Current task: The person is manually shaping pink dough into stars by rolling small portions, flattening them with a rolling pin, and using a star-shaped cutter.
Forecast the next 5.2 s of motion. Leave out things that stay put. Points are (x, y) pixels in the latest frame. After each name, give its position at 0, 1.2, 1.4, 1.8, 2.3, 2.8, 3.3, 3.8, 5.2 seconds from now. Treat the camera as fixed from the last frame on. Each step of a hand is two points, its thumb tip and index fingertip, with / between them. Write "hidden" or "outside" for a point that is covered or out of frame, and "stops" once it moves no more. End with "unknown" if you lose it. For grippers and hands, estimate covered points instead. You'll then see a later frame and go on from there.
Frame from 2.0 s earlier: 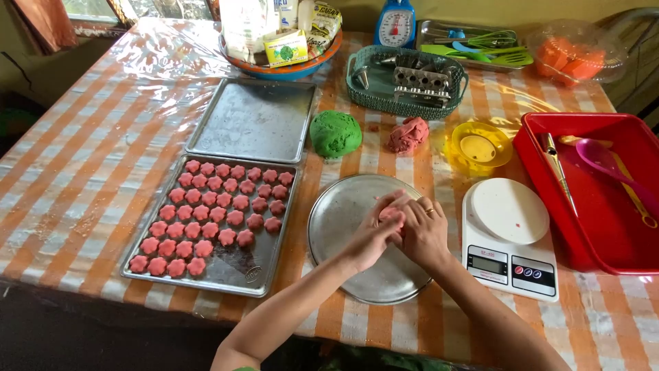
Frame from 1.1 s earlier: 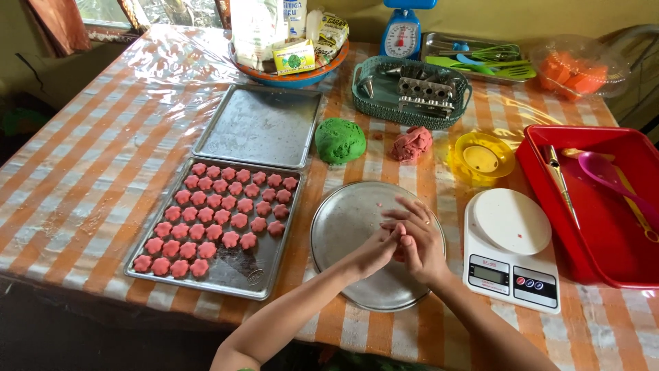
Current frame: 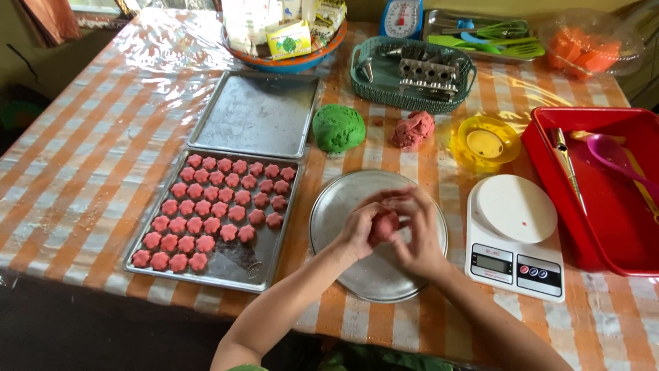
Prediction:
small pink dough ball: (384, 225) (399, 219) (391, 224) (395, 232) (402, 229) (398, 228) (401, 229) (389, 211) (381, 213)
left hand: (393, 206)/(408, 189) (408, 214)/(401, 218) (394, 196)/(397, 220) (386, 200)/(416, 196) (405, 212)/(416, 208) (417, 230)/(417, 197) (413, 234)/(412, 185) (394, 202)/(388, 170) (373, 183)/(388, 204)
right hand: (386, 237)/(393, 204) (412, 205)/(403, 175) (390, 220)/(392, 188) (381, 243)/(387, 217) (396, 219)/(403, 236) (407, 220)/(408, 243) (410, 221)/(401, 225) (391, 186)/(387, 186) (386, 213)/(387, 190)

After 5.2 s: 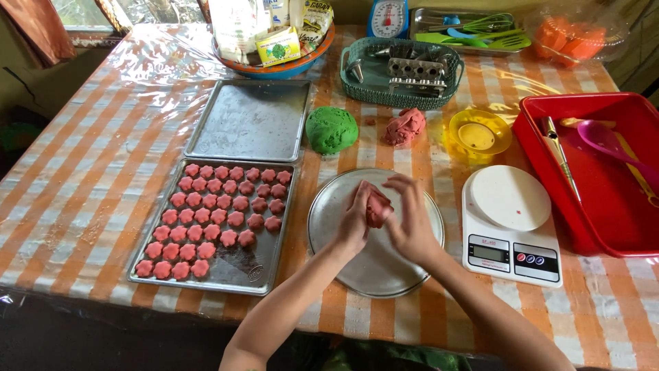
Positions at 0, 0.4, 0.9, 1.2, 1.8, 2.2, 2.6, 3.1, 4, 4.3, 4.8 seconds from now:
small pink dough ball: (377, 209) (384, 193) (386, 196) (383, 194) (372, 192) (385, 201) (392, 203) (374, 197) (395, 199) (392, 191) (388, 195)
left hand: (368, 180)/(383, 199) (369, 183)/(381, 174) (406, 213)/(382, 171) (397, 204)/(391, 189) (362, 176)/(376, 174) (396, 194)/(398, 187) (381, 188)/(400, 188) (399, 200)/(389, 206) (400, 209)/(407, 178) (394, 197)/(393, 169) (395, 200)/(392, 183)
right hand: (382, 209)/(382, 186) (386, 202)/(392, 180) (397, 200)/(400, 197) (404, 197)/(399, 196) (402, 215)/(399, 209) (397, 198)/(403, 170) (387, 199)/(380, 182) (376, 222)/(368, 183) (392, 202)/(383, 198) (399, 197)/(384, 171) (392, 195)/(378, 180)

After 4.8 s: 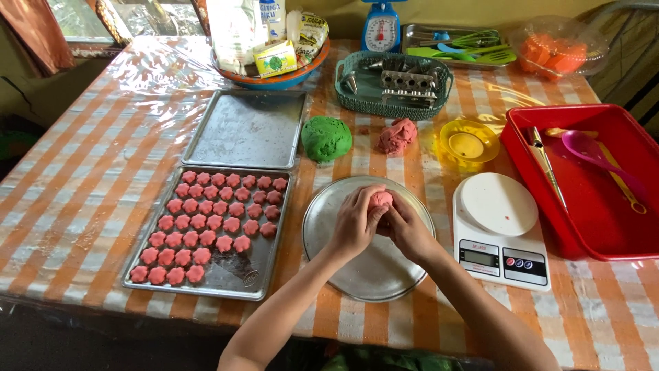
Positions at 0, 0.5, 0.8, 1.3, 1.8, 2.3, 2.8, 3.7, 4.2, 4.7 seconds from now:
small pink dough ball: (381, 202) (365, 211) (363, 223) (361, 219) (386, 228) (375, 229) (365, 229) hidden hidden (379, 195)
left hand: (387, 206)/(384, 190) (357, 185)/(375, 210) (367, 191)/(372, 218) (337, 182)/(383, 179) (367, 265)/(337, 222) (366, 281)/(331, 231) (361, 284)/(332, 229) (365, 281)/(333, 230) stops
right hand: (384, 202)/(371, 188) (390, 203)/(386, 177) (362, 197)/(350, 175) (353, 209)/(352, 217) (371, 210)/(371, 200) (333, 249)/(332, 205) (315, 208)/(316, 179) (366, 228)/(360, 198) (322, 225)/(326, 182) (350, 152)/(360, 128)

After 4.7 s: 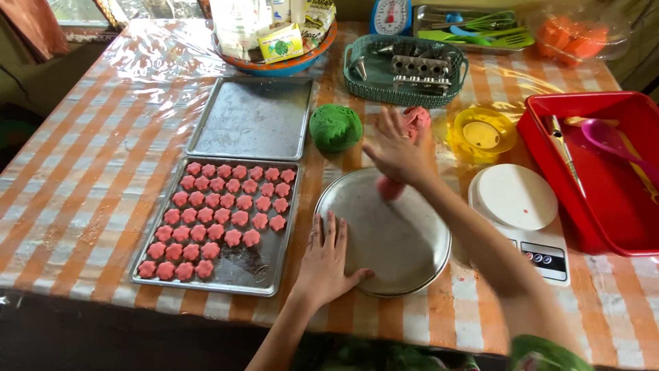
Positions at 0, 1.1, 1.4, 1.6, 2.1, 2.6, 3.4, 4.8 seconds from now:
small pink dough ball: (390, 187) (398, 195) (400, 197) hidden hidden hidden (398, 219) (415, 223)
right hand: (361, 142)/(370, 117) (341, 280)/(332, 229) (385, 175)/(398, 157) (326, 208)/(327, 170) (375, 216)/(369, 195) (350, 249)/(346, 207) (390, 213)/(383, 190) (410, 236)/(398, 217)

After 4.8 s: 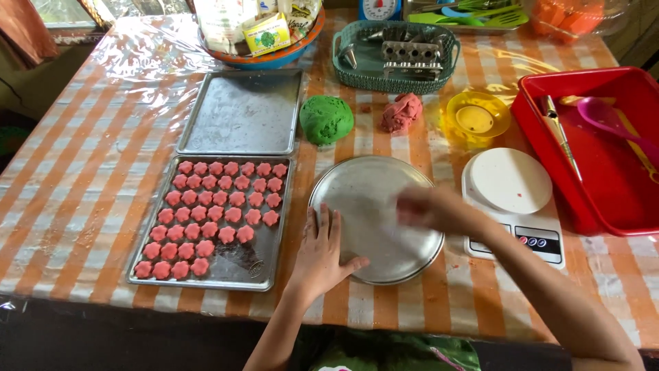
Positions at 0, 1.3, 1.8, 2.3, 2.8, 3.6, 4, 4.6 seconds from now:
small pink dough ball: (410, 211) (371, 218) (385, 203) (367, 222) (368, 201) stops
steel rolling pin: (561, 136) (561, 136) (561, 136) (561, 136) (561, 136) (561, 136) (561, 136) (580, 163)
left hand: (371, 262)/(335, 214) (370, 262)/(333, 213) (368, 265)/(335, 215) (370, 262)/(336, 213) (370, 262)/(335, 214) (369, 263)/(335, 212) (369, 263)/(335, 210) (379, 238)/(366, 185)
right hand: (405, 224)/(393, 205) (319, 186)/(309, 158) (342, 167)/(341, 148) (360, 235)/(347, 210) (343, 174)/(335, 166) (331, 214)/(317, 176) (541, 108)/(542, 102) (566, 165)/(570, 175)

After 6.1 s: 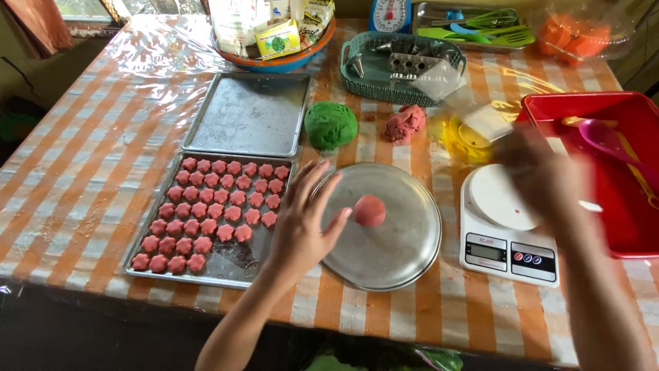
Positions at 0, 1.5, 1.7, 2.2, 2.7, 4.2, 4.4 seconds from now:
small pink dough ball: (370, 211) (370, 211) (370, 211) (370, 211) (370, 211) (370, 190) (370, 195)
steel rolling pin: (520, 149) (369, 208) (368, 214) (371, 232) (370, 209) (370, 185) (370, 193)
round metal plate: (373, 227) (373, 227) (373, 227) (373, 227) (375, 215) (375, 207) (373, 207)
left hand: (350, 209)/(338, 174) (341, 223)/(331, 210) (341, 232)/(337, 206) (346, 256)/(340, 224) (354, 205)/(346, 195) (344, 160)/(339, 161) (347, 173)/(345, 165)
right hand: (496, 160)/(504, 146) (390, 216)/(401, 205) (394, 229)/(394, 201) (396, 253)/(395, 219) (386, 194)/(384, 190) (390, 162)/(395, 163) (386, 173)/(392, 170)

